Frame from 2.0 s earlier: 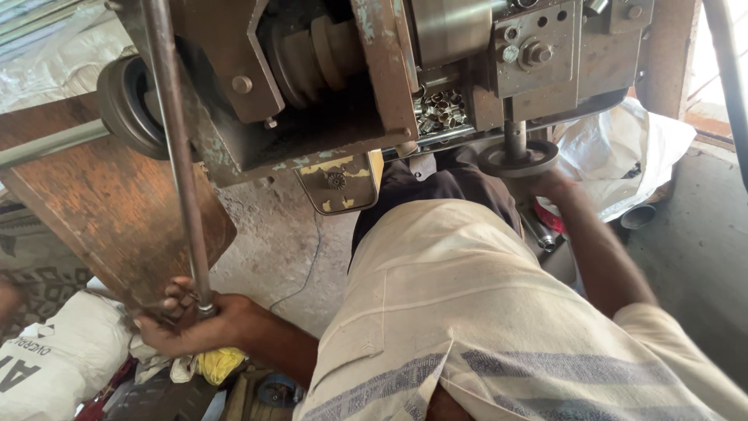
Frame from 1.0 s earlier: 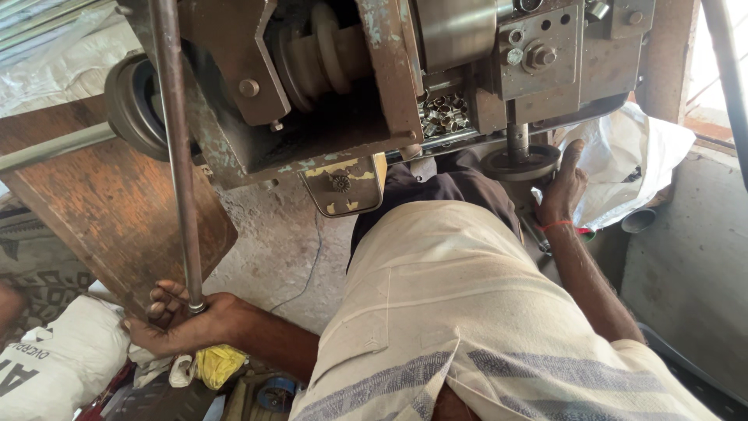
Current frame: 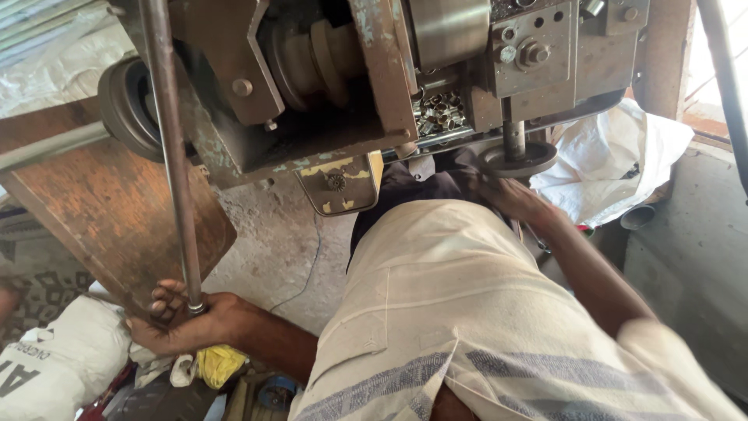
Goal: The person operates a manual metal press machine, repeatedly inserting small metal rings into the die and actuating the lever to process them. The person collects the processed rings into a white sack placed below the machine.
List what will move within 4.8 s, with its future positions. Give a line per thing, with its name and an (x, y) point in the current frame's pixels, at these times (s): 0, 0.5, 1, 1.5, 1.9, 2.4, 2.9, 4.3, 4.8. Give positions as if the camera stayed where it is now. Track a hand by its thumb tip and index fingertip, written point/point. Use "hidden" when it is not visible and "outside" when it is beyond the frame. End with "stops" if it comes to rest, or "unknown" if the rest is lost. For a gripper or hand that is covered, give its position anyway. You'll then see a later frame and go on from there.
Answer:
right hand: (499, 194)/(489, 181) (508, 181)/(500, 173) (558, 161)/(531, 161) (581, 149)/(546, 173) (524, 164)/(518, 165) (507, 174)/(510, 163) (504, 167)/(506, 167) (512, 187)/(502, 174) (518, 170)/(510, 171)

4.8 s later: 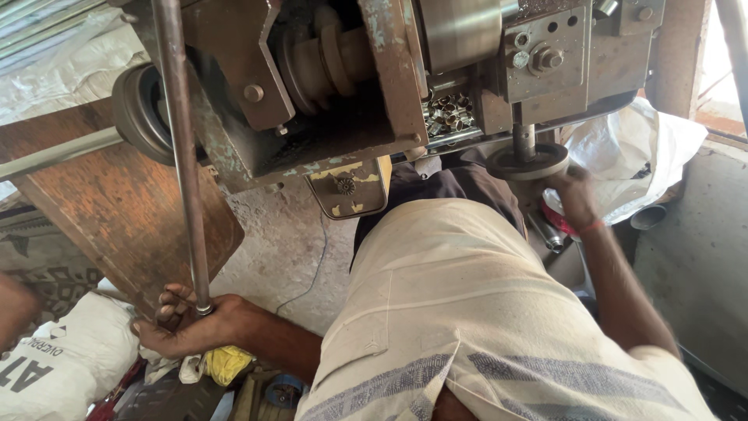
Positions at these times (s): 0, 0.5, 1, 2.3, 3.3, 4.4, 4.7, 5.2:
right hand: (525, 171)/(517, 172) (590, 151)/(549, 158) (529, 168)/(521, 190) (504, 179)/(504, 173) (495, 174)/(498, 174) (511, 175)/(507, 168) (573, 158)/(541, 163) (571, 156)/(542, 180)

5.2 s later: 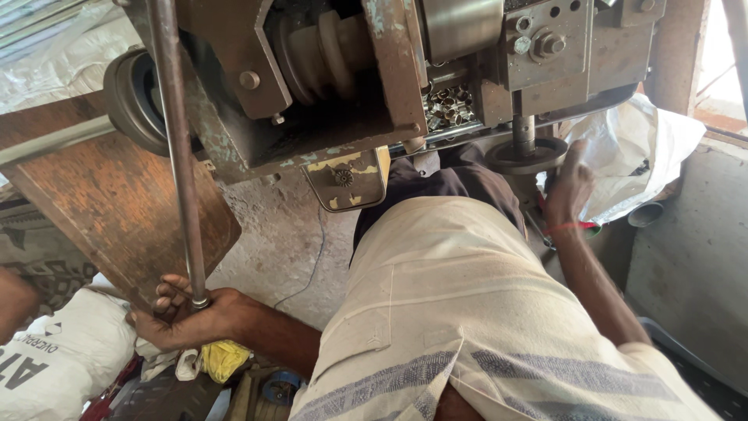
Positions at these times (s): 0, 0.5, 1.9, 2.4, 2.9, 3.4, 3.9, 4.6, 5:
left hand: (132, 322)/(150, 305) (132, 322)/(141, 304) (130, 326)/(143, 306) (132, 321)/(148, 305) (139, 328)/(156, 310) (129, 323)/(143, 308) (132, 322)/(147, 306) (133, 322)/(133, 304) (145, 325)/(158, 309)
right hand: (567, 152)/(539, 176) (525, 177)/(513, 177) (589, 138)/(543, 156) (503, 170)/(501, 166) (510, 174)/(506, 164) (515, 170)/(510, 161) (588, 142)/(544, 149) (528, 156)/(522, 153) (512, 178)/(515, 163)

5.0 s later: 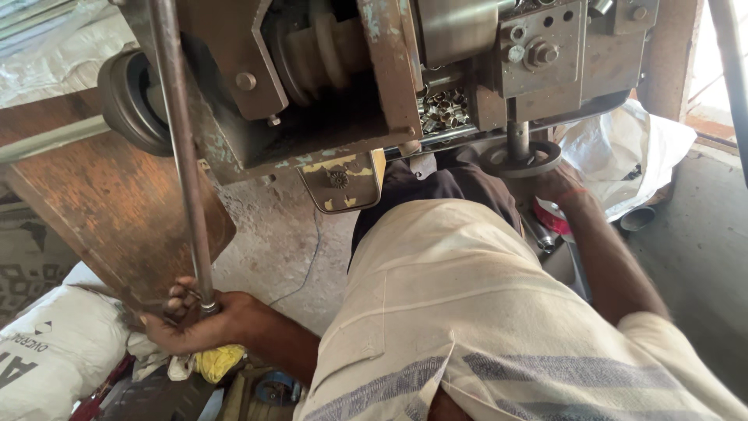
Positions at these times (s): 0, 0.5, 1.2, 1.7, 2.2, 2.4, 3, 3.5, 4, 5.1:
left hand: (141, 323)/(154, 307) (124, 325)/(136, 306) (127, 323)/(129, 304) (126, 322)/(147, 305) (141, 321)/(154, 303) (129, 322)/(143, 305) (126, 322)/(133, 306) (132, 319)/(131, 301) (127, 319)/(144, 303) (126, 321)/(132, 306)
right hand: (510, 178)/(513, 163) (519, 168)/(514, 165) (591, 138)/(546, 157) (517, 157)/(514, 154) (509, 178)/(509, 165) (500, 184)/(493, 183) (573, 152)/(536, 158) (557, 157)/(532, 168) (519, 187)/(508, 191) (566, 153)/(535, 162)

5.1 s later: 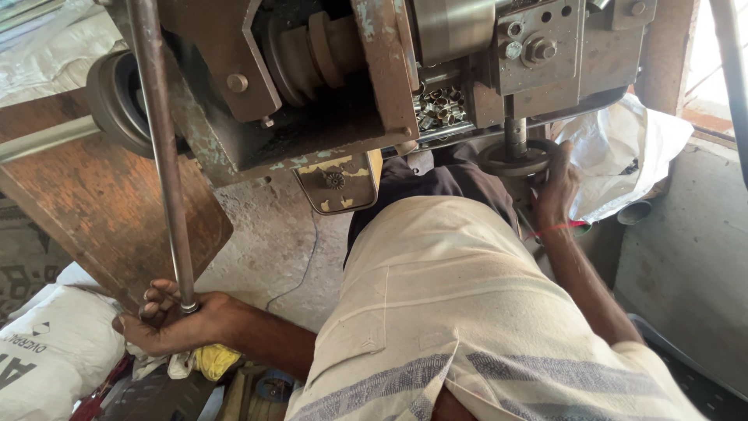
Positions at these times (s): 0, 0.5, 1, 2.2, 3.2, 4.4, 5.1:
left hand: (119, 324)/(126, 309) (129, 323)/(141, 306) (130, 325)/(132, 309) (125, 327)/(118, 311) (125, 326)/(128, 307) (126, 323)/(124, 308) (126, 322)/(136, 309)
right hand: (564, 151)/(532, 161) (585, 146)/(541, 163) (538, 170)/(525, 171) (578, 149)/(537, 156) (512, 186)/(503, 186) (584, 145)/(540, 150) (503, 162)/(501, 162)

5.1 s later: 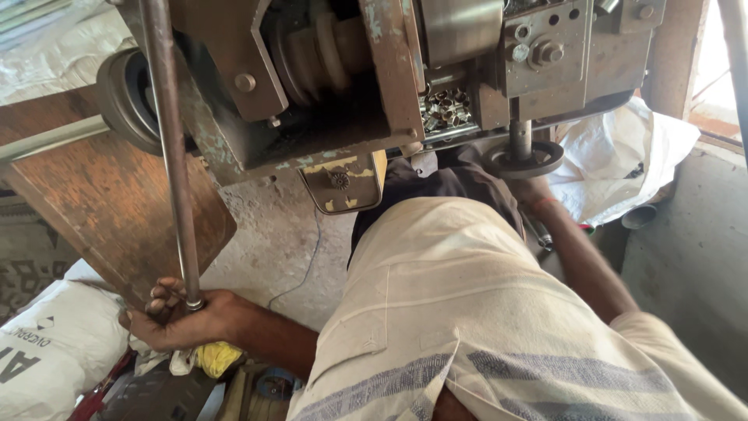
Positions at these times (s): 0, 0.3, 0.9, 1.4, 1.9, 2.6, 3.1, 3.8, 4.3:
left hand: (132, 318)/(141, 305) (133, 320)/(136, 306) (131, 320)/(121, 306) (131, 318)/(122, 303) (133, 318)/(132, 301) (139, 321)/(155, 309) (128, 323)/(127, 305) (131, 321)/(123, 307) (133, 318)/(119, 306)
right hand: (508, 162)/(505, 161) (500, 186)/(493, 185) (520, 169)/(514, 164) (586, 149)/(545, 154) (530, 165)/(518, 171) (515, 165)/(515, 164) (526, 166)/(522, 161) (594, 141)/(552, 161) (527, 161)/(523, 156)

